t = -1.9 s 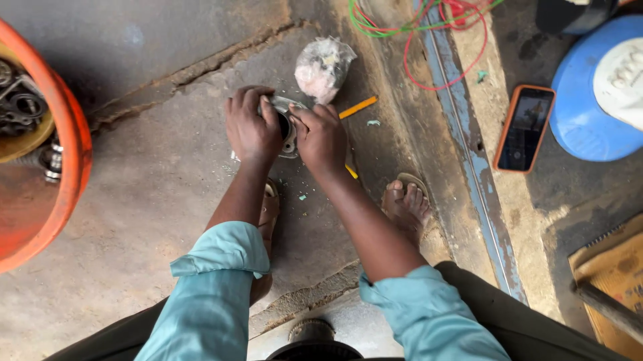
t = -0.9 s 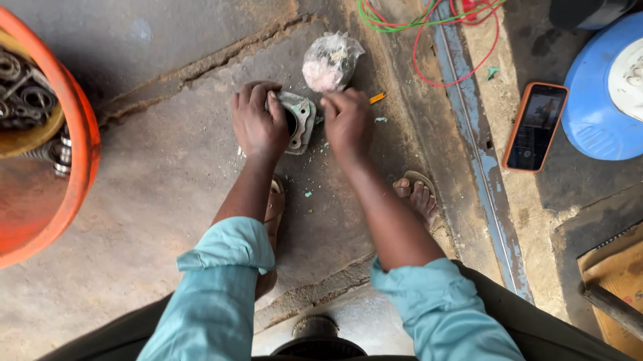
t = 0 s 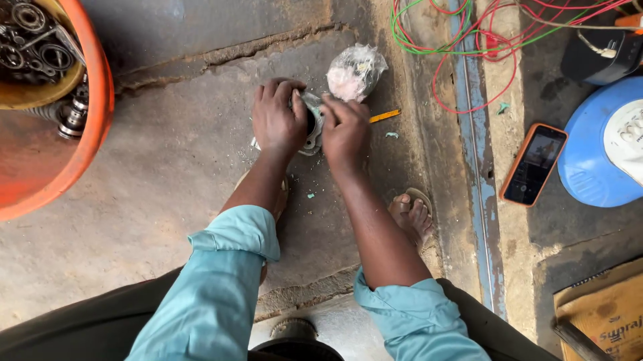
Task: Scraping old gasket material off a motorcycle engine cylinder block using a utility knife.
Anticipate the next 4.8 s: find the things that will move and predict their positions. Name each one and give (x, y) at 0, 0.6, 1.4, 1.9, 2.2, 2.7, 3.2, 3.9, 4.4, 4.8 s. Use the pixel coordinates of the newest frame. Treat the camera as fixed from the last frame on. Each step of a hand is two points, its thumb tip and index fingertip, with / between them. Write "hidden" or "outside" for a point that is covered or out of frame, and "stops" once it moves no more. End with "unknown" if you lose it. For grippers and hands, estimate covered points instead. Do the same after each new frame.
yellow utility knife: hidden hidden (397, 141) (409, 140) (388, 90) (386, 94) (387, 81) (389, 82) (388, 91) (384, 85)
right hand: (325, 111)/(327, 98) (324, 113)/(326, 100) (360, 120)/(353, 121) (371, 127)/(359, 114) (354, 115)/(354, 111) (338, 109)/(339, 107) (337, 112)/(337, 114) (334, 110)/(335, 111) (331, 113)/(334, 116) (330, 116)/(335, 114)

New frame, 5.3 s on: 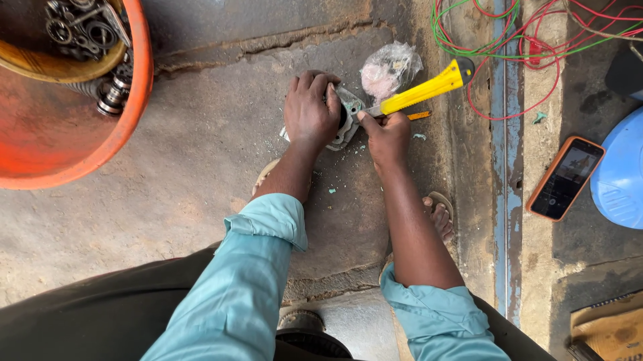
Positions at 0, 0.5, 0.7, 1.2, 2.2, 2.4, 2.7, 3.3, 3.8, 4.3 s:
yellow utility knife: (420, 91) (416, 95) (412, 99) (412, 97) (423, 99) (423, 105) (424, 99) (428, 102) (426, 102) (419, 105)
right hand: (357, 115)/(365, 117) (356, 120)/(363, 121) (356, 120)/(361, 119) (355, 122)/(361, 121) (368, 113)/(376, 117) (365, 116)/(377, 127) (366, 108)/(373, 111) (369, 103)/(374, 93) (371, 102)/(377, 98) (363, 104)/(373, 98)

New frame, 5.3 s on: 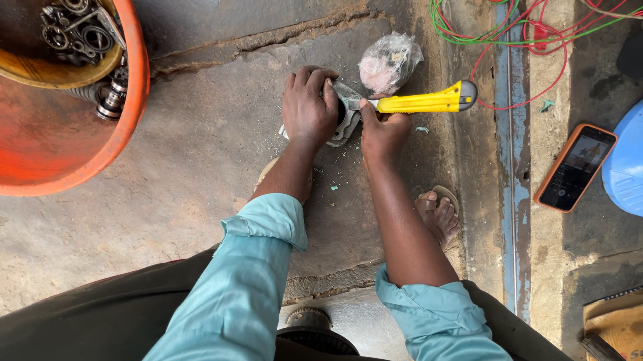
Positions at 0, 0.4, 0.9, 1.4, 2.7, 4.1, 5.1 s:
right hand: (365, 102)/(374, 98) (365, 103)/(373, 98) (364, 104)/(372, 100) (366, 104)/(373, 100) (379, 108)/(384, 109) (364, 105)/(369, 108) (364, 101)/(369, 104)

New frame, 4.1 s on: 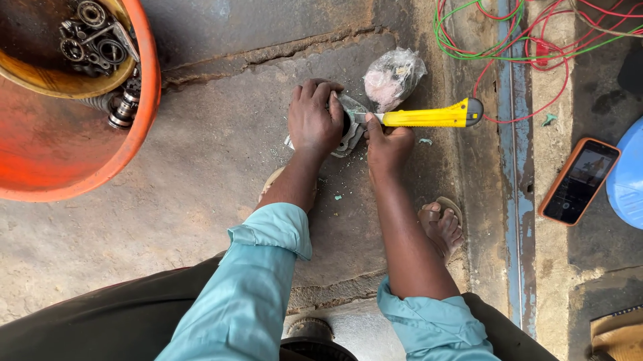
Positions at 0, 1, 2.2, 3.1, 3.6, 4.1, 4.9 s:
yellow utility knife: (423, 117) (423, 112) (421, 110) (418, 111) (420, 112) (412, 113) (400, 130)

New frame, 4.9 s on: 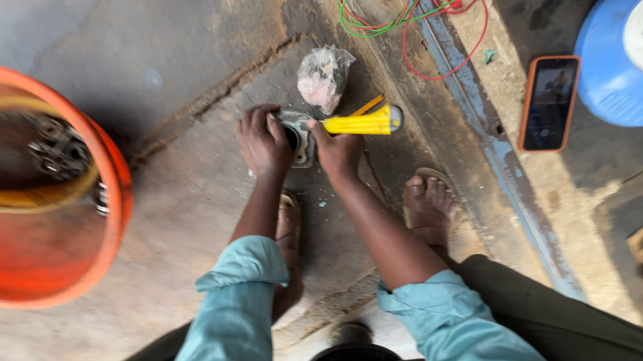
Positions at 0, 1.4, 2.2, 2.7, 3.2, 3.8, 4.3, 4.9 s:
yellow utility knife: (356, 124) (345, 128) (344, 134) (351, 137) (346, 132) stops

